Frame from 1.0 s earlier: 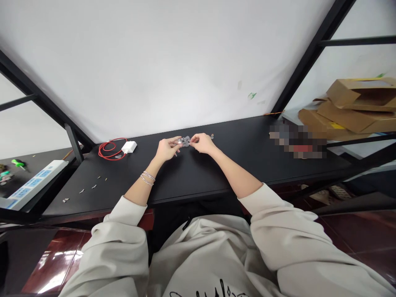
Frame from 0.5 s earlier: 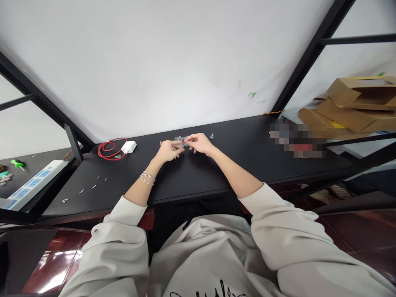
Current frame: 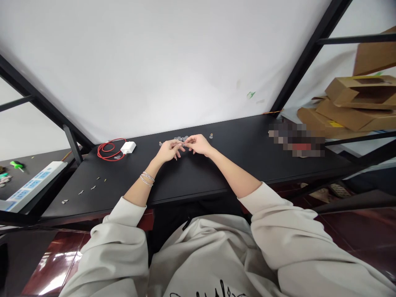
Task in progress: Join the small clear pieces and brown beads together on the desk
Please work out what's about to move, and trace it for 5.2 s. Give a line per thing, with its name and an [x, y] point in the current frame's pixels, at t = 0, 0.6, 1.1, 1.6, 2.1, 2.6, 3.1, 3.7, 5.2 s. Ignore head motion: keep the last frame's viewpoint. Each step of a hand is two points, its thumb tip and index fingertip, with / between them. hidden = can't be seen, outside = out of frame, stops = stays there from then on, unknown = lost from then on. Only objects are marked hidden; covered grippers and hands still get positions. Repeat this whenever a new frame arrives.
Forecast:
small clear piece: [183, 144] [182, 144] [182, 145] [180, 146] [182, 145] [183, 144] [181, 144] [180, 143] [160, 142]
left hand: [184, 144]/[184, 146] [183, 142]/[183, 146] [183, 144]/[183, 149] [184, 147]/[186, 150] [186, 145]/[186, 152] [185, 145]/[185, 148] [183, 146]/[180, 148] [180, 145]/[179, 142] [158, 140]/[159, 141]
right hand: [181, 145]/[184, 145] [181, 145]/[184, 143] [181, 145]/[184, 143] [178, 146]/[181, 146] [180, 145]/[182, 144] [181, 141]/[181, 142] [185, 143]/[184, 142] [184, 145]/[183, 144] [201, 143]/[196, 141]

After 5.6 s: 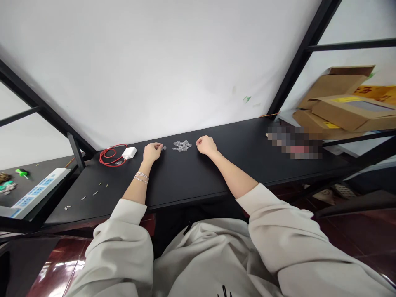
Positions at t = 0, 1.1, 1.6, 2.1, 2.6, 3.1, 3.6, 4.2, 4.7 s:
left hand: [161, 146]/[162, 146] [178, 154]/[180, 152] [177, 153]/[179, 151] [183, 155]/[182, 153] stops
right hand: [200, 147]/[196, 146] [190, 146]/[190, 144] [189, 147]/[187, 146] [185, 150]/[184, 149] [184, 151]/[182, 150] stops

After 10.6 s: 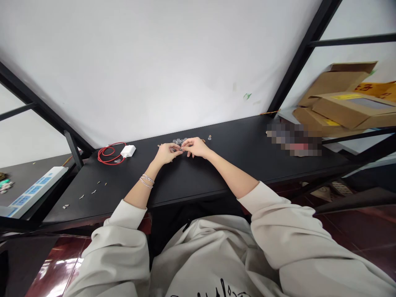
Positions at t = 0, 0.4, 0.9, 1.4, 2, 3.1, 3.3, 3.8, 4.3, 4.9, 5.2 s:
small clear piece: [180, 148] [166, 143] [163, 146] hidden hidden hidden hidden hidden hidden hidden hidden
small clear piece: hidden [171, 149] [171, 149] [173, 149] hidden [178, 149] [180, 152] [177, 148] [181, 148] stops
left hand: [183, 152]/[180, 151] [167, 145]/[165, 144] [163, 150]/[160, 151] [173, 151]/[174, 147] [179, 151]/[181, 144] [178, 148]/[177, 148] [180, 155]/[179, 153] [178, 150]/[176, 148] [182, 150]/[181, 148] stops
right hand: [180, 149]/[182, 148] [190, 139]/[189, 139] [204, 136]/[202, 134] [198, 144]/[198, 143] [200, 145]/[198, 143] [188, 145]/[190, 144] [188, 145]/[189, 144] [187, 145]/[186, 145] [183, 151]/[183, 150] [182, 152]/[182, 150] [180, 154]/[183, 151]

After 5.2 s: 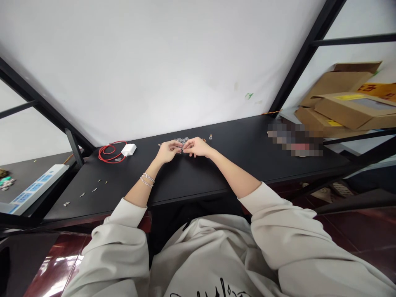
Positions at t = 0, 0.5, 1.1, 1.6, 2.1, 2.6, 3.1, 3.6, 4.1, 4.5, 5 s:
small clear piece: [182, 148] [182, 149] [182, 152] [184, 150] [185, 149] [184, 148] [176, 142] [164, 144] hidden hidden hidden
left hand: [182, 149]/[182, 146] [182, 150]/[182, 147] [184, 153]/[183, 150] [189, 153]/[184, 153] [188, 149]/[182, 154] [187, 148]/[183, 155] [178, 143]/[175, 145] [164, 146]/[164, 142] [167, 148]/[166, 148] [176, 148]/[176, 142] [182, 148]/[185, 142]
right hand: [181, 153]/[183, 150] [181, 152]/[184, 151] [182, 154]/[184, 152] [180, 148]/[183, 148] [180, 155]/[182, 149] [180, 155]/[183, 149] [181, 150]/[184, 142] [186, 142]/[188, 139] [201, 133]/[198, 133] [199, 139]/[200, 136] [200, 144]/[198, 141]

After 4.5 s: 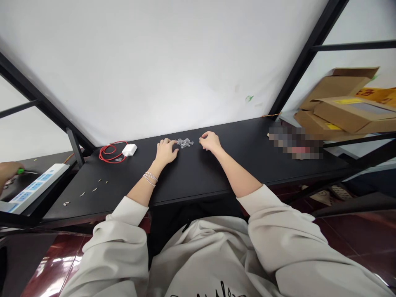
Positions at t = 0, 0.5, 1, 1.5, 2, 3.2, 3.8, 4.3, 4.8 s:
left hand: [176, 149]/[177, 143] [183, 149]/[186, 143] [184, 149]/[188, 146] [185, 149]/[189, 148] [185, 153]/[187, 148] [181, 154]/[183, 150] stops
right hand: [199, 140]/[200, 138] [200, 145]/[198, 142] [199, 144]/[198, 142] [201, 144]/[198, 142] [200, 144]/[198, 143] [199, 143]/[198, 142] [199, 145]/[197, 143] [195, 143]/[194, 143] [194, 144]/[194, 144]

